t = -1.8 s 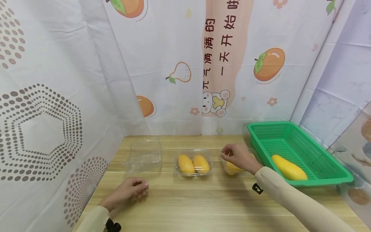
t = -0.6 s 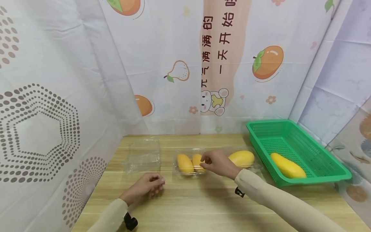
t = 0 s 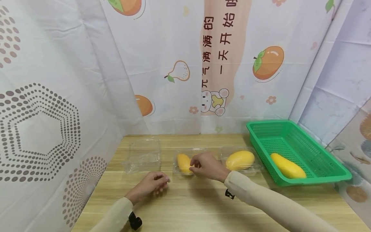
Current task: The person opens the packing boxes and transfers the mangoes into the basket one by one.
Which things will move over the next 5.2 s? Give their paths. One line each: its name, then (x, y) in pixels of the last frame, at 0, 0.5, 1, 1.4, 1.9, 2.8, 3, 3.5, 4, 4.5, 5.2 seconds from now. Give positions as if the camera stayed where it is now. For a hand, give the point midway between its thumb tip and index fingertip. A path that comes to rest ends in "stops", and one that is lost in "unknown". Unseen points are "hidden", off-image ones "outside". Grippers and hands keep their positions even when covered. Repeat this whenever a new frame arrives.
left hand: (167, 182) (170, 182) (172, 181) (172, 179) stops
right hand: (189, 170) (182, 173) (178, 173) (177, 173) (175, 177) (175, 174) (175, 174) (175, 175) (174, 173) stops

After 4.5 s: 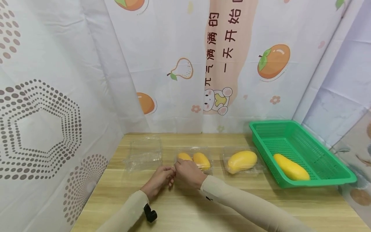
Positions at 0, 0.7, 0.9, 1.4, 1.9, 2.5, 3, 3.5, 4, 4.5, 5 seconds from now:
right hand: (175, 173) (175, 171) (174, 171) (178, 171) (189, 170) (194, 169) (198, 170) (200, 161) (202, 152) (204, 140) (206, 134)

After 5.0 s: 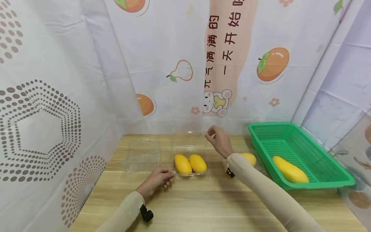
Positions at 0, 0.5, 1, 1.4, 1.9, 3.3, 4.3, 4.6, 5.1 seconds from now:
right hand: (205, 135) (205, 141) (205, 145) (206, 145) (206, 146) (207, 149) (208, 154) (207, 157) (202, 162)

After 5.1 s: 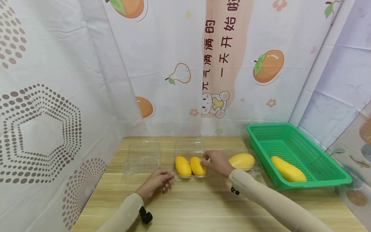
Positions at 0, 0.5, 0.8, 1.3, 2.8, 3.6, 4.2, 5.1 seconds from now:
small yellow mango: (198, 166) (198, 166) (198, 166) (195, 165) (196, 161) (199, 156) (203, 150) (214, 146)
right hand: (200, 163) (196, 168) (196, 170) (195, 174) (196, 164) (199, 158) (204, 152) (214, 148)

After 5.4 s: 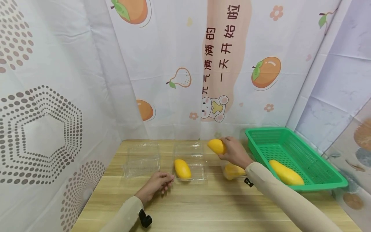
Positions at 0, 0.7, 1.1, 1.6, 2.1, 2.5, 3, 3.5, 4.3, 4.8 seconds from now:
small yellow mango: (217, 147) (226, 143) (232, 141) (240, 141) (246, 139) (253, 139) (263, 141) (270, 143) (284, 149) (290, 155)
right hand: (218, 149) (228, 145) (234, 143) (241, 143) (248, 141) (255, 141) (264, 143) (272, 146) (286, 153) (294, 159)

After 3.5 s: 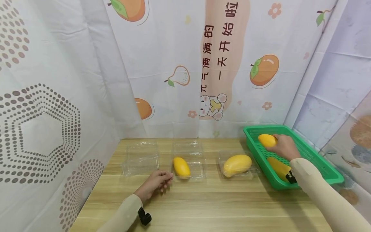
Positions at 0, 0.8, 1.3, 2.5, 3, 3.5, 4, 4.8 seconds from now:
small yellow mango: (268, 141) (282, 147) (288, 152) (294, 162) (297, 166) (300, 170) stops
right hand: (270, 144) (284, 150) (291, 157) (298, 167) unknown

